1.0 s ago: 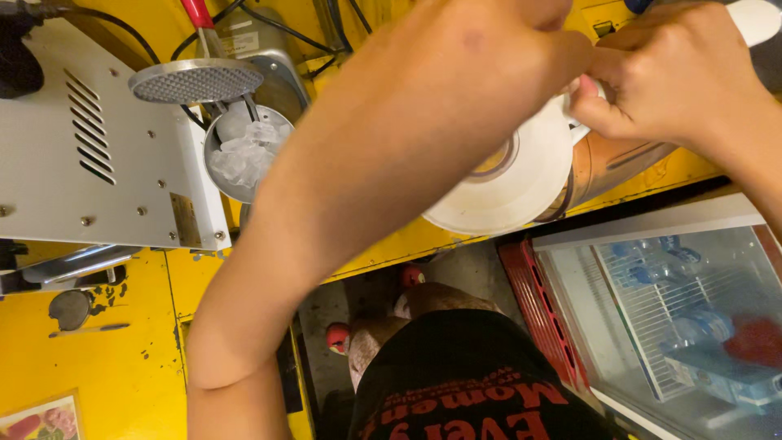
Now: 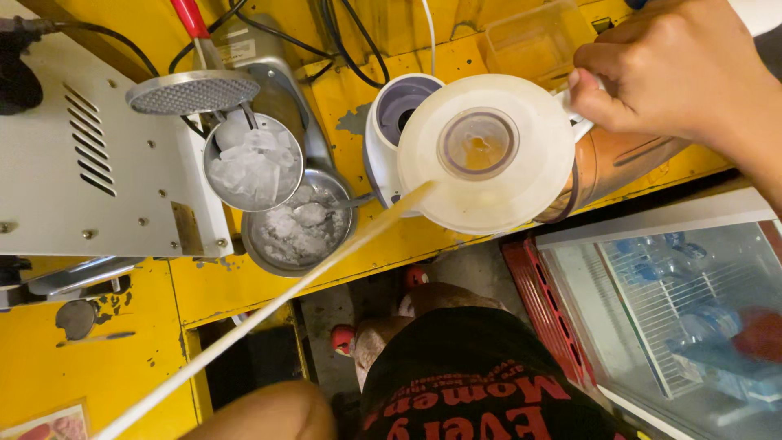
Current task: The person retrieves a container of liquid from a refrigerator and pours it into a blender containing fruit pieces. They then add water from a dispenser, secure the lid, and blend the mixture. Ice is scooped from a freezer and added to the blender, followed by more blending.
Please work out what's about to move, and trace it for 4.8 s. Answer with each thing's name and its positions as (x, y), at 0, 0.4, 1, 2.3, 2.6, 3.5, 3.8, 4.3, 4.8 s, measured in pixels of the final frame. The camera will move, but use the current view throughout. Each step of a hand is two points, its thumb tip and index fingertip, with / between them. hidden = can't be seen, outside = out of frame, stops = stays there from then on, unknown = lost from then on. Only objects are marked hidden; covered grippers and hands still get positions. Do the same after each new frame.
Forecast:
blender jug with white lid: (486, 154) (504, 135) (494, 148) (486, 153) (478, 166) (471, 171) (463, 175) (459, 183) (448, 187)
long white stirring stick: (269, 309) (401, 259) hidden hidden (440, 251) hidden hidden hidden hidden
left hand: (276, 334)/(274, 323) (335, 298)/(326, 282) (434, 216)/(435, 202) (464, 239)/(464, 224) (448, 252)/(445, 240) (429, 230)/(425, 216) (448, 228)/(449, 212) (410, 233)/(406, 222) (424, 234)/(420, 220)
right hand: (581, 82)/(619, 83) (598, 64)/(616, 69) (583, 78)/(601, 79) (567, 86)/(591, 80) (558, 95)/(590, 88) (552, 103)/(582, 92) (543, 103)/(575, 92) (530, 114)/(571, 102) (509, 119)/(550, 102)

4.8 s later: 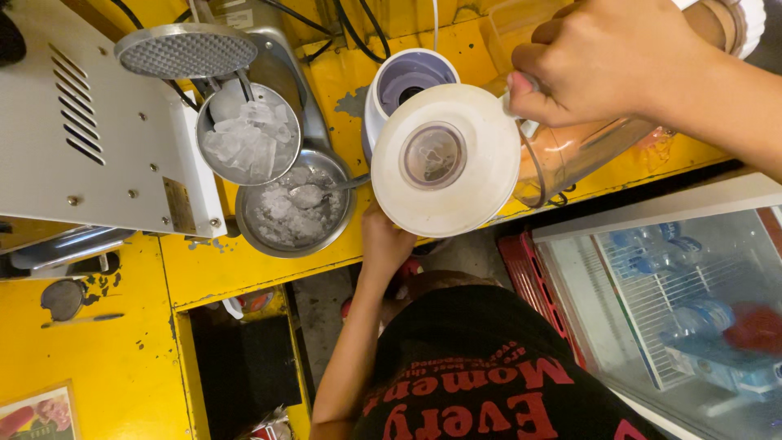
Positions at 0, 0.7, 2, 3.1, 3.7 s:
blender jug with white lid: (447, 159) (448, 168) (442, 159) (441, 170) (431, 183)
left hand: (420, 214)/(417, 199) (461, 216)/(457, 196) (408, 236)/(402, 232) (408, 236)/(406, 225) (462, 224)/(461, 210)
right hand: (511, 86)/(553, 71) (516, 89)/(556, 72) (505, 84)/(539, 69) (499, 98)/(536, 72) (484, 112)/(535, 86)

